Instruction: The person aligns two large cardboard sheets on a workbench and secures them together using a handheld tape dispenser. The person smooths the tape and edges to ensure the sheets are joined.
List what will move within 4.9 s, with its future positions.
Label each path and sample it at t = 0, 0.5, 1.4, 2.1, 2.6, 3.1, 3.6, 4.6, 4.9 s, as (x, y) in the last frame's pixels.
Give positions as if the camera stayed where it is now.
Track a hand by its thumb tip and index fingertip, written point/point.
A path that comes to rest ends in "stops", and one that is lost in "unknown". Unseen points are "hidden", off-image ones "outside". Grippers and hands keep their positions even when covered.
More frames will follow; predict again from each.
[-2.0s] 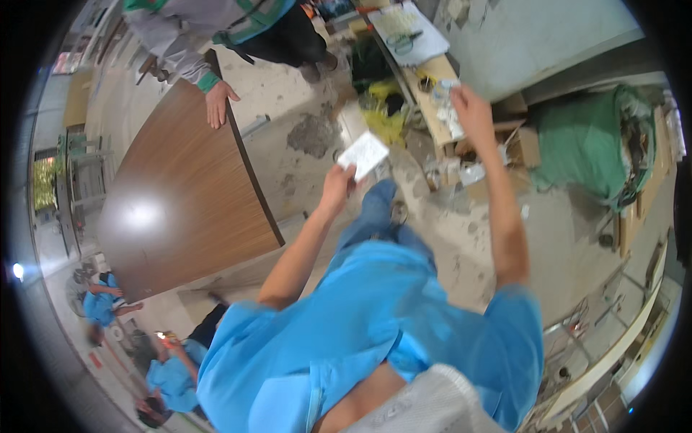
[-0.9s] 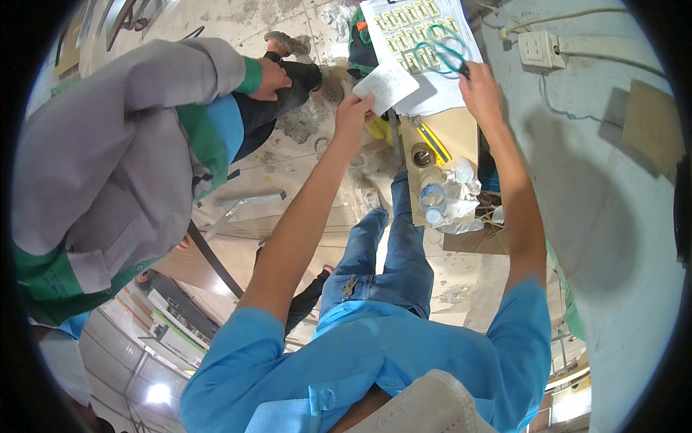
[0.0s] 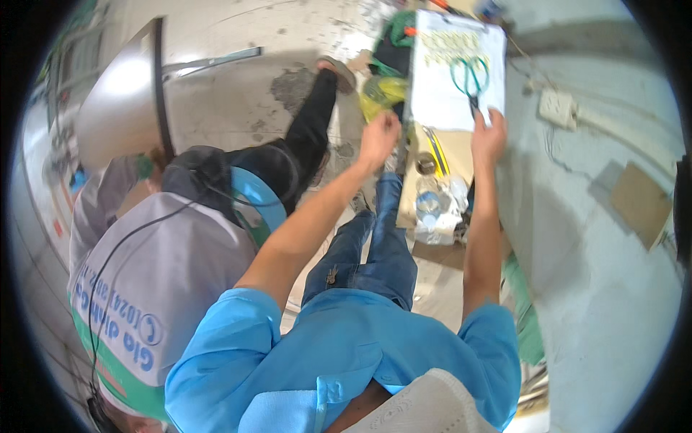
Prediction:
left hand: (397, 125)/(395, 125) (345, 228)/(346, 230) (319, 240)/(325, 238) (311, 217)/(316, 216) (311, 205)/(311, 205) (298, 199)/(306, 203) (325, 169)/(334, 170) (273, 236)/(276, 241) (254, 230)/(259, 231)
right hand: (479, 114)/(491, 109) (360, 168)/(363, 156) (198, 230)/(192, 223) unknown

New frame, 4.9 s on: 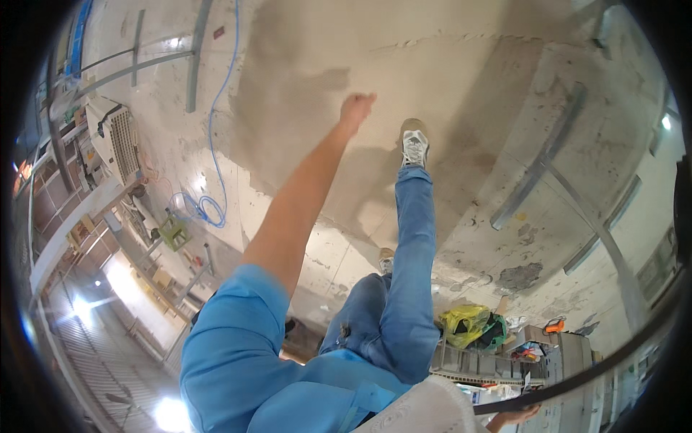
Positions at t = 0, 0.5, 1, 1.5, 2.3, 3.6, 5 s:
large corrugated cardboard sheet: (443, 16) (438, 19) outside (49, 324) outside outside outside
left hand: (373, 94)/(369, 105) (367, 53)/(369, 56) (322, 58)/(320, 63) (186, 267)/(170, 258) outside outside outside
right hand: (535, 400)/(545, 396) (545, 410)/(545, 408) (533, 403)/(532, 399) (536, 381)/(549, 380) (275, 373)/(270, 349) (382, 328)/(388, 298) (338, 314)/(330, 300)

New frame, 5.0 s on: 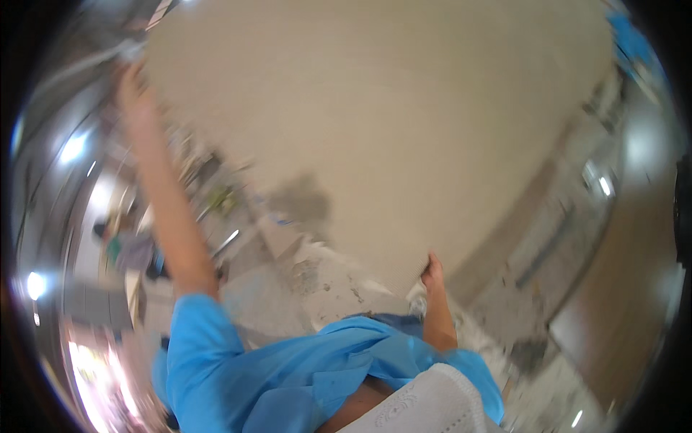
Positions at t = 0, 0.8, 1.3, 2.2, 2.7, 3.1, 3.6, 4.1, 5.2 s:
large corrugated cardboard sheet: (378, 103) (535, 175) (552, 203) (557, 188) (550, 156) (525, 198) (522, 209) (549, 232) (560, 247)
large brown wood-grain panel: (633, 238) (633, 238) (633, 238) (653, 257) (653, 234) (648, 265) (650, 272) (651, 273) (639, 278)
left hand: (148, 84)/(141, 59) (380, 203)/(387, 204) (417, 247)/(423, 245) (419, 249)/(424, 246) (412, 243)/(417, 238) (421, 262)/(415, 254) (401, 264)/(401, 256) (473, 347)/(472, 337) (530, 396)/(528, 402)
right hand: (432, 248)/(421, 246) (544, 302)/(544, 294) (578, 340)/(565, 332) (585, 368)/(580, 353) (586, 364)/(583, 344) (597, 376)/(590, 361) (601, 377)/(595, 365) (600, 380)/(593, 366) (581, 376)/(575, 360)

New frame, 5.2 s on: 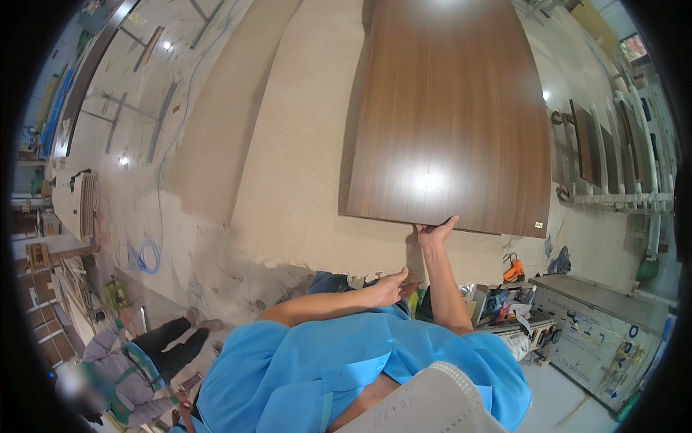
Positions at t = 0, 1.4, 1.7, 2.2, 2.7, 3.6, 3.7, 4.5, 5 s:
large corrugated cardboard sheet: (324, 124) (304, 152) (319, 90) (307, 123) (329, 101) (298, 125) (296, 129) (297, 164) (301, 149)
large brown wood-grain panel: (449, 92) (447, 124) (447, 124) (443, 92) (456, 112) (441, 92) (434, 96) stops
left hand: (408, 268)/(414, 273) (409, 250)/(414, 255) (350, 227)/(361, 228) (320, 243)/(326, 245) (311, 219)/(318, 222) (317, 224)/(325, 227) (318, 233)/(325, 236) (339, 250)/(343, 251) (341, 249)/(345, 250)
right hand: (459, 217)/(440, 206) (445, 246)/(425, 271) (445, 246)/(440, 248) (465, 213)/(445, 224) (459, 211)/(439, 208) (471, 215)/(451, 208) (471, 216)/(451, 209) (473, 206)/(451, 196) (469, 203)/(450, 196)

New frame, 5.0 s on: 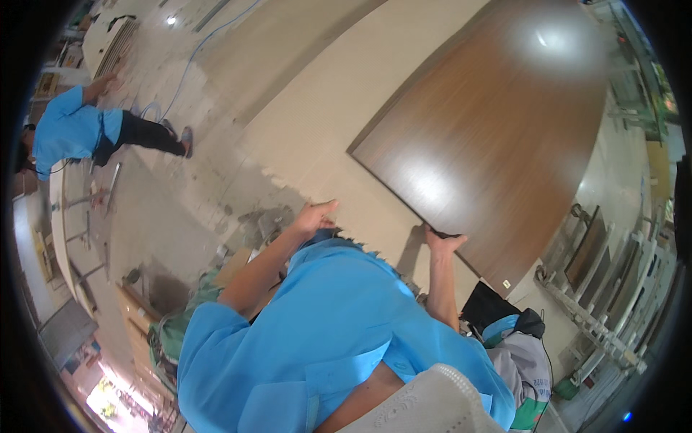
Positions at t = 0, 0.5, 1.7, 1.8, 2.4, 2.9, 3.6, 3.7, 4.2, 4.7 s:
large corrugated cardboard sheet: (351, 92) (371, 69) (382, 62) (384, 58) (376, 66) (405, 83) (439, 85) (448, 88) (454, 84) (437, 99)
large brown wood-grain panel: (497, 124) (513, 111) (511, 125) stops
left hand: (336, 202)/(337, 204) (340, 204)/(341, 203) (339, 185)/(342, 184) (340, 186)/(344, 185) (339, 194)/(342, 193) (341, 61)/(349, 76) (415, 114)/(408, 109) (427, 136)/(422, 134) (427, 163)/(425, 161) (409, 163)/(402, 158)
right hand: (467, 230)/(454, 213) (467, 233)/(452, 211) (242, 147)/(252, 111) (250, 141)/(252, 105) (270, 137)/(270, 128) (323, 195)/(327, 188) (325, 217)/(324, 207) (341, 226)/(339, 217) (429, 159)/(429, 155) (418, 81)/(439, 70)

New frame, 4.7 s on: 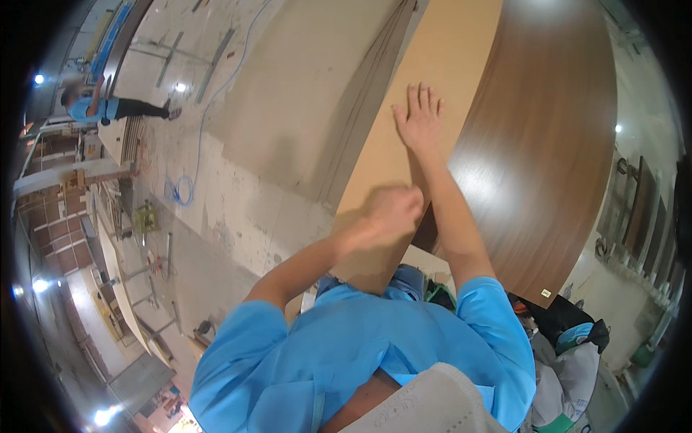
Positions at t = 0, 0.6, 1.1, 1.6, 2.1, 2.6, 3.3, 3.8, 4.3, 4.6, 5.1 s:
large corrugated cardboard sheet: (422, 119) (430, 116) (443, 84) (469, 19) outside outside outside outside outside outside hidden
left hand: (411, 199)/(404, 195) (388, 159)/(385, 137) (417, 84)/(412, 64) (448, 12)/outside outside outside outside outside outside/(394, 0) (310, 42)/(305, 49) (314, 92)/(317, 100)
right hand: (396, 106)/(415, 84) (412, 145)/(439, 132) (409, 136)/(436, 123) (445, 37)/(463, 31) outside outside outside outside outside outside unknown

